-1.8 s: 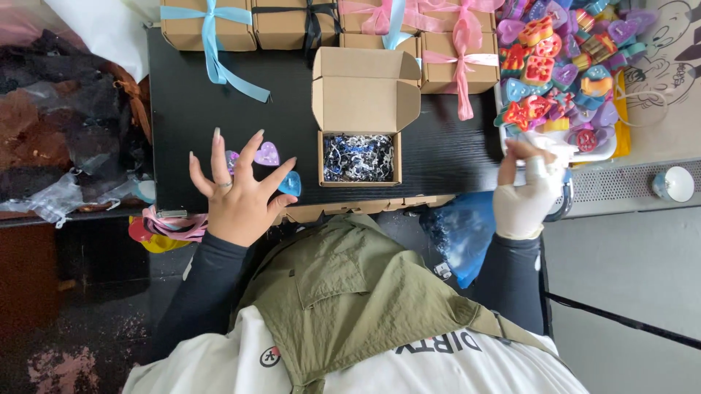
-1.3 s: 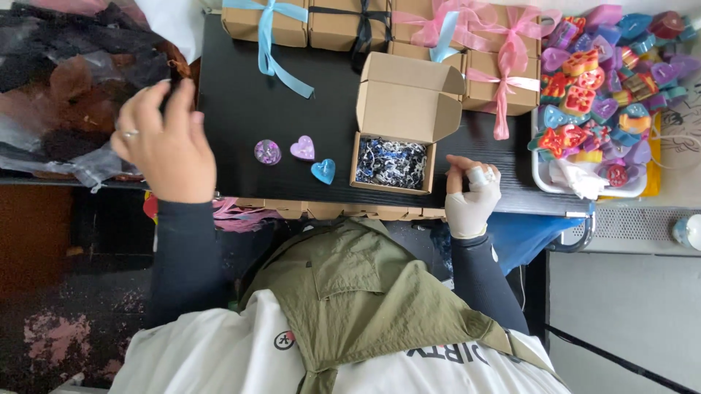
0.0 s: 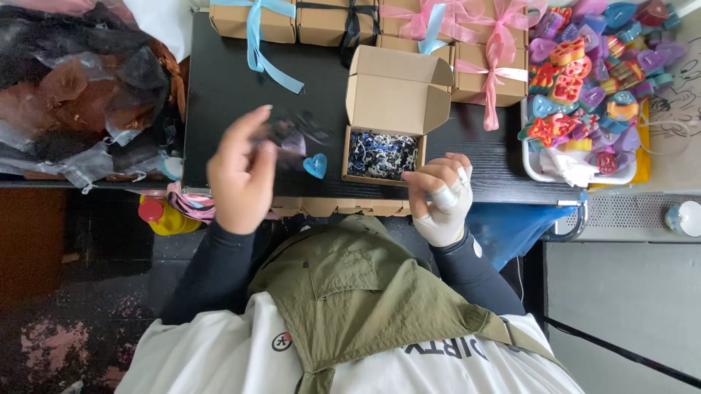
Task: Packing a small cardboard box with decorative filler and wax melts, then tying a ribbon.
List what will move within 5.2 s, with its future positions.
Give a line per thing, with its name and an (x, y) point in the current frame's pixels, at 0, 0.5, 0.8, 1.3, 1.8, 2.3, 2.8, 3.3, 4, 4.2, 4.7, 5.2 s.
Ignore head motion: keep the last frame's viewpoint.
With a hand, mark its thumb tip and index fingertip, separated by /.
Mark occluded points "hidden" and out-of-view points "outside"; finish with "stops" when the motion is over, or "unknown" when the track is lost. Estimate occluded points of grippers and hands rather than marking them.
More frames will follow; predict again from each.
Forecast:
round purple wax melt: (260, 150) (260, 150) (260, 150) (260, 150) (260, 150) (260, 150) (260, 150) (273, 155) (297, 164) (351, 189) (359, 204) (349, 214)
black organza bag: (290, 137) (221, 110) (184, 96) (130, 75) (277, 111) (364, 204) (325, 226) (254, 204) (255, 181) (303, 185) (354, 203) (351, 206)
left hand: (268, 145)/(260, 111) (173, 149)/(170, 155) (175, 133)/(173, 167) (129, 74)/(111, 78) (260, 132)/(252, 128) (342, 215)/(332, 184) (335, 265)/(347, 246) (280, 220)/(267, 192) (277, 186)/(251, 165) (314, 199)/(297, 167) (366, 219)/(359, 183) (369, 228)/(364, 185)
right hand: (416, 175)/(411, 176) (429, 162)/(424, 162) (425, 164)/(421, 165) (425, 164)/(419, 164) (432, 170)/(428, 173) (369, 221)/(391, 209) (343, 226)/(347, 207) (280, 186)/(253, 143) (300, 179)/(300, 150) (351, 208)/(355, 176) (365, 228)/(375, 202) (363, 222)/(376, 209)

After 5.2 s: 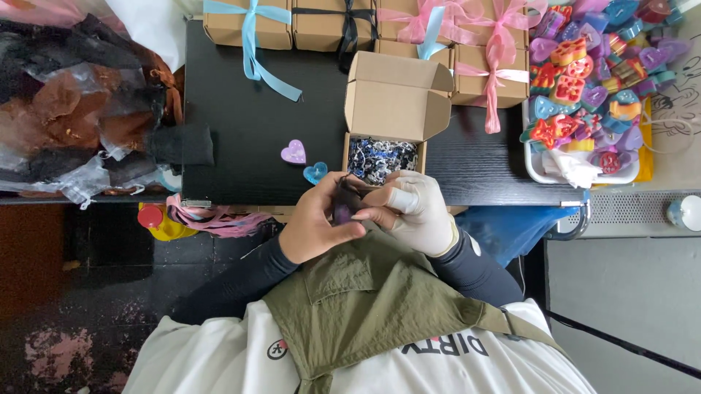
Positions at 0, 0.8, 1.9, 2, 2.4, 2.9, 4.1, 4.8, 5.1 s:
round purple wax melt: (343, 213) (372, 221) (371, 226) (365, 228) (359, 222) (343, 219) (393, 159) (357, 147) (359, 145)
black organza bag: (345, 205) (375, 220) (371, 224) (367, 227) (361, 217) (354, 214) (398, 155) (360, 140) (361, 140)
black organza bag: (182, 146) (209, 120) (202, 78) stops
left hand: (364, 227)/(358, 184) (199, 122)/(192, 127) (289, 148)/(285, 139) (339, 192)/(343, 163) (355, 201)/(348, 200) (327, 167)/(329, 173) (370, 179)/(370, 166) (353, 192)/(368, 176) (339, 170)/(328, 145)
right hand: (358, 221)/(370, 208) (386, 233)/(398, 221) (381, 233)/(399, 227) (378, 241)/(400, 231) (383, 227)/(400, 215) (388, 209)/(406, 197) (398, 161)/(409, 132) (351, 141)/(372, 106) (357, 144)/(387, 108)

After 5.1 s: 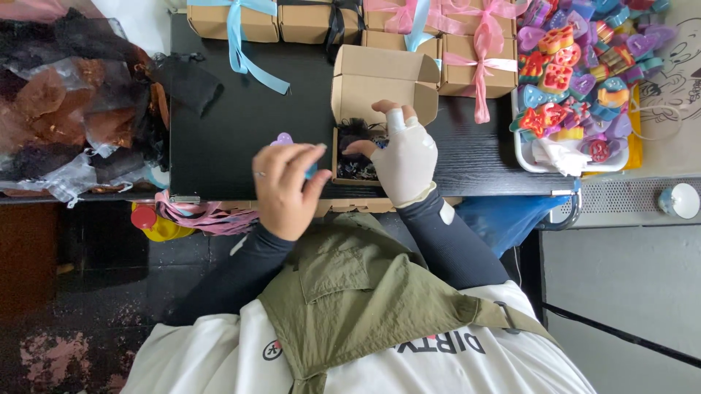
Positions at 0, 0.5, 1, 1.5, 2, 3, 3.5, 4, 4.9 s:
purple heart wax melt: (283, 141) (275, 140) (345, 202) (356, 216) (351, 217) (394, 215) (375, 225) (388, 230) (380, 224)
white organza bag: hidden (61, 181) (61, 181) (63, 175) (47, 139) (352, 224) (336, 213) (351, 215) (351, 215)
left hand: (331, 171)/(319, 147) (285, 158)/(277, 127) (337, 213)/(355, 187) (61, 188)/(27, 192) (45, 180)/(39, 179) (327, 207)/(324, 202) (322, 191)/(334, 147) (351, 231)/(362, 198) (354, 223)/(352, 193)
right hand: (348, 144)/(378, 107) (381, 171)/(397, 156) (359, 210)/(336, 182) (365, 238)/(361, 203) (362, 236)/(356, 204) (392, 244)/(380, 206) (371, 260)/(364, 221) (378, 258)/(380, 214) (382, 251)/(377, 201)

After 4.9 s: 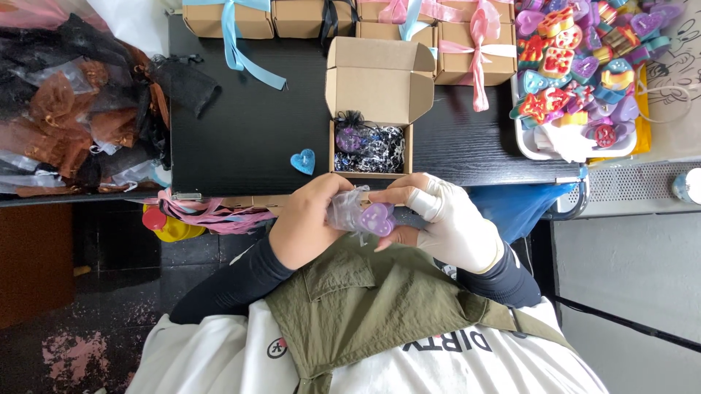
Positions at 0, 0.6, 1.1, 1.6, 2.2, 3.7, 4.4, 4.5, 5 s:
purple heart wax melt: (377, 219) (397, 209) (370, 210) (370, 210) (356, 209) (358, 196) (391, 153) (387, 150) (387, 143)
white organza bag: (346, 210) (350, 204) (350, 214) (348, 205) (355, 211) (368, 193) (391, 146) (384, 144) (383, 141)
left hand: (354, 219)/(350, 189) (339, 198)/(334, 182) (361, 220)/(350, 193) (354, 204)/(342, 185) (375, 230)/(364, 201) (351, 170)/(359, 156) (355, 181)/(354, 175) stops
right hand: (381, 246)/(374, 196) (403, 240)/(389, 189) (371, 232)/(374, 185) (372, 241)/(372, 189) (363, 243)/(370, 198) (352, 221)/(356, 193) (394, 145)/(398, 126) (383, 150)/(386, 132) (378, 146)/(394, 110)

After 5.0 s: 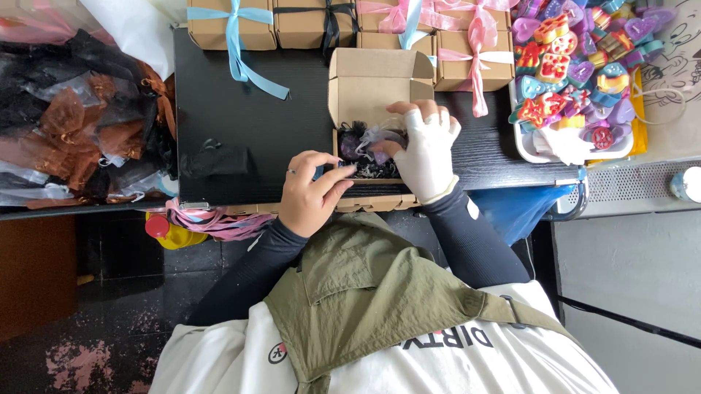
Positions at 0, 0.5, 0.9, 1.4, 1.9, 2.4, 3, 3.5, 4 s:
blue heart wax melt: (318, 172) (305, 167) (311, 218) (326, 222) (316, 220) (321, 212) (331, 205) (342, 206) (338, 207)
white organza bag: hidden hidden hidden hidden hidden (118, 169) (173, 68) (221, 127) (239, 153)
left hand: (350, 181)/(348, 173) (322, 181)/(313, 148) (359, 229)/(354, 185) (155, 163)/(155, 162) (143, 183)/(115, 166) (90, 172)/(67, 156) (69, 167)/(70, 159) (212, 124)/(217, 120) (231, 130)/(224, 125)
right hand: (375, 147)/(390, 111) (392, 168)/(409, 155) (369, 207)/(353, 156) (383, 229)/(362, 194) (376, 227)/(355, 194) (375, 220)/(356, 187) (377, 216)/(360, 183) (382, 213)/(363, 182) (376, 217)/(357, 184)

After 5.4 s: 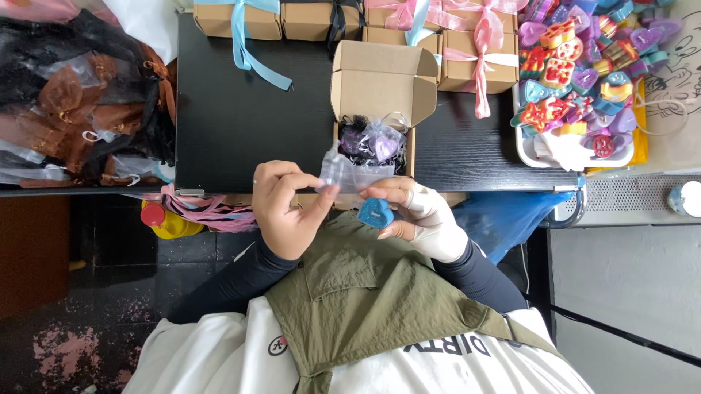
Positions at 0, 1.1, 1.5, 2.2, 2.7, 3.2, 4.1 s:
blue heart wax melt: (375, 213) (358, 224) (366, 222) (385, 234) (390, 214) (364, 212) (360, 226)
white organza bag: (353, 174) (319, 219) (318, 213) (346, 210) (355, 203) (356, 214) (364, 221)
left hand: (335, 185)/(315, 184) (341, 198)/(333, 197) (331, 179)/(326, 179) (334, 232)/(369, 178) (350, 213)/(356, 187) (372, 227)/(364, 197) (358, 199)/(378, 210)
right hand: (380, 237)/(371, 192) (365, 249)/(350, 215) (379, 242)/(358, 207) (390, 253)/(372, 220) (394, 246)/(399, 203) (373, 235)/(377, 207) (379, 230)/(390, 218)

